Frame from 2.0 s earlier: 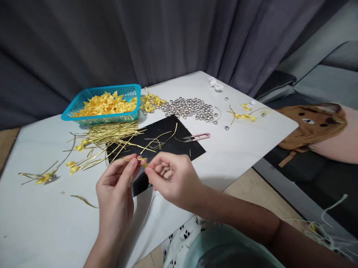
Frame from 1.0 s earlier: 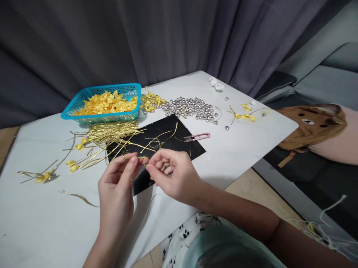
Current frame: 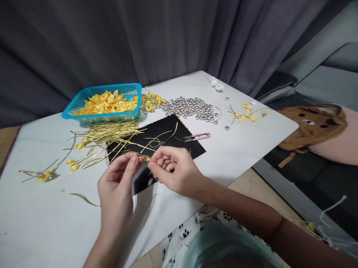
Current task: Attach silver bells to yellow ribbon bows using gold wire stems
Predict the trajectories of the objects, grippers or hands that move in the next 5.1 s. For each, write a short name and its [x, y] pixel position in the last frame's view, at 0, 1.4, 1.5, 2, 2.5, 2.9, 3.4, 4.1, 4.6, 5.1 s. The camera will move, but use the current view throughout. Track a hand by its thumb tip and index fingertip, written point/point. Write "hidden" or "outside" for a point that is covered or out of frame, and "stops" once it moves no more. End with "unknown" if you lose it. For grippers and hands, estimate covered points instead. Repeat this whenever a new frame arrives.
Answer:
yellow ribbon bow with silver bell and gold stem: [146, 159] [144, 164] [145, 170] [144, 166] [140, 166] [144, 163] [148, 161] [143, 163] [140, 149] [158, 162]
needle with gold thread: hidden hidden hidden hidden hidden hidden [146, 148] [194, 111] [230, 92] [227, 100]
left hand: [136, 155]/[137, 156] [142, 167]/[142, 160] [141, 169]/[140, 160] [138, 163]/[138, 158] [134, 159]/[134, 156] [138, 160]/[136, 159] [140, 158]/[138, 157] [135, 155]/[136, 156] [136, 154]/[136, 155] [155, 162]/[155, 162]
right hand: [148, 169]/[153, 169] [148, 157]/[142, 162] [146, 157]/[142, 161] [143, 158]/[145, 159] [137, 170]/[145, 169] [140, 162]/[146, 153] [144, 144]/[148, 144] [197, 108]/[199, 107] [231, 95]/[235, 94] [230, 99]/[235, 98]

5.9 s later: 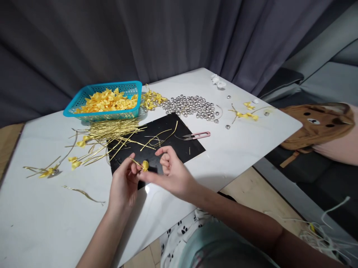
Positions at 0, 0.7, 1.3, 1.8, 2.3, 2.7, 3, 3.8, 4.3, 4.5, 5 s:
yellow ribbon bow with silver bell and gold stem: [145, 165] [157, 143] [153, 142] [145, 150] [144, 152] [147, 151] [147, 153] [148, 155] [150, 151] [149, 155] [147, 156]
left hand: [136, 155]/[134, 165] [144, 159]/[151, 165] [153, 168]/[161, 162] [149, 157]/[146, 156] [145, 158]/[143, 157] [147, 159]/[144, 156] [149, 157]/[145, 153] [148, 156]/[146, 157] [149, 158]/[144, 151] [152, 160]/[148, 152] [150, 160]/[146, 159]
right hand: [140, 174]/[155, 158] [159, 137]/[160, 140] [157, 141]/[161, 145] [147, 150]/[150, 151] [141, 154]/[149, 158] [141, 162]/[150, 161] [152, 155]/[155, 157] [149, 153]/[154, 158] [154, 149]/[159, 154] [150, 155]/[157, 159] [152, 162]/[157, 163]

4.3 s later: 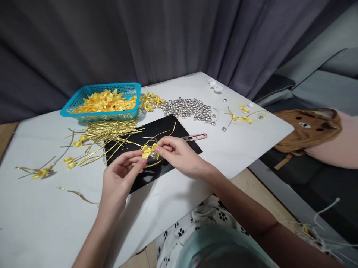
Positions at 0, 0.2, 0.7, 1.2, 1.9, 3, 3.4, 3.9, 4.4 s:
yellow ribbon bow with silver bell and gold stem: [148, 151] [147, 156] [145, 157] [142, 162] [147, 156] [148, 155] [147, 155] [146, 151] [144, 155]
left hand: [147, 158]/[142, 152] [150, 160]/[146, 153] [148, 160]/[144, 159] [150, 164]/[145, 162] [147, 161]/[144, 158] [146, 159]/[140, 155] [145, 157]/[139, 154] [145, 162]/[151, 168] [150, 163]/[148, 162]
right hand: [152, 149]/[157, 155] [148, 155]/[155, 159] [150, 163]/[155, 164] [149, 164]/[150, 168] [141, 162]/[153, 159] [148, 143]/[160, 159] [144, 153]/[152, 156] [148, 147]/[152, 152] [147, 151]/[148, 156]

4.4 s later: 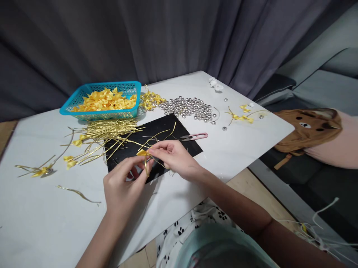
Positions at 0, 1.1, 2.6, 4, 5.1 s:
yellow ribbon bow with silver bell and gold stem: [144, 154] [146, 158] [144, 150] [157, 158] [167, 138]
left hand: [150, 163]/[148, 162] [148, 159]/[144, 157] [143, 153]/[143, 158] [160, 158]/[157, 157] [150, 160]/[147, 158]
right hand: [147, 150]/[148, 155] [150, 152]/[149, 159] [139, 165]/[145, 165] [158, 155]/[161, 153] [168, 134]/[173, 137]

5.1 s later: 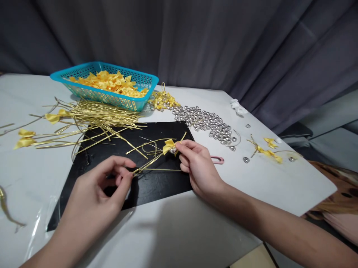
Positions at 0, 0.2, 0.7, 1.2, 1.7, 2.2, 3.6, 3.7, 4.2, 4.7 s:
yellow ribbon bow with silver bell and gold stem: [170, 147] [168, 147] [167, 145] [155, 164] [152, 161] [151, 166] [137, 181] [137, 180] [143, 181] [145, 180]
needle with gold thread: hidden hidden hidden [187, 152] [149, 176] hidden [260, 159] [259, 157] [178, 157] [182, 160]
left hand: [135, 172]/[132, 168] [138, 175]/[139, 175] [134, 161]/[130, 167] [133, 163]/[124, 159] [127, 162]/[121, 159] [133, 173]/[138, 157] [138, 162]/[130, 179] [136, 163]/[128, 180] [138, 165]/[141, 178] [141, 168]/[141, 184]
right hand: [174, 142]/[179, 149] [173, 143]/[178, 150] [175, 142]/[175, 145] [182, 133]/[170, 135] [161, 164]/[152, 169] [149, 176]/[150, 174] [252, 160]/[244, 161] [256, 145]/[248, 157] [172, 157]/[175, 160] [163, 166]/[159, 172]

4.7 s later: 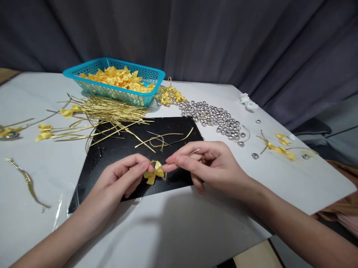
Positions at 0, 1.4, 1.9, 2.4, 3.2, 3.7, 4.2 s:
yellow ribbon bow with silver bell and gold stem: [155, 172] [157, 172] [161, 180] [163, 180] [169, 199] stops
needle with gold thread: [192, 153] [176, 174] [158, 167] [203, 140] [165, 180] stops
left hand: [151, 160]/[150, 176] [156, 164]/[155, 178] [152, 170]/[143, 184] [151, 169]/[136, 184] [155, 178]/[136, 197] [155, 182]/[134, 200] [156, 182]/[134, 201]
right hand: [173, 158]/[168, 165] [178, 157]/[196, 180] [166, 168]/[165, 171] [210, 133]/[209, 138] [178, 186]/[184, 197] stops

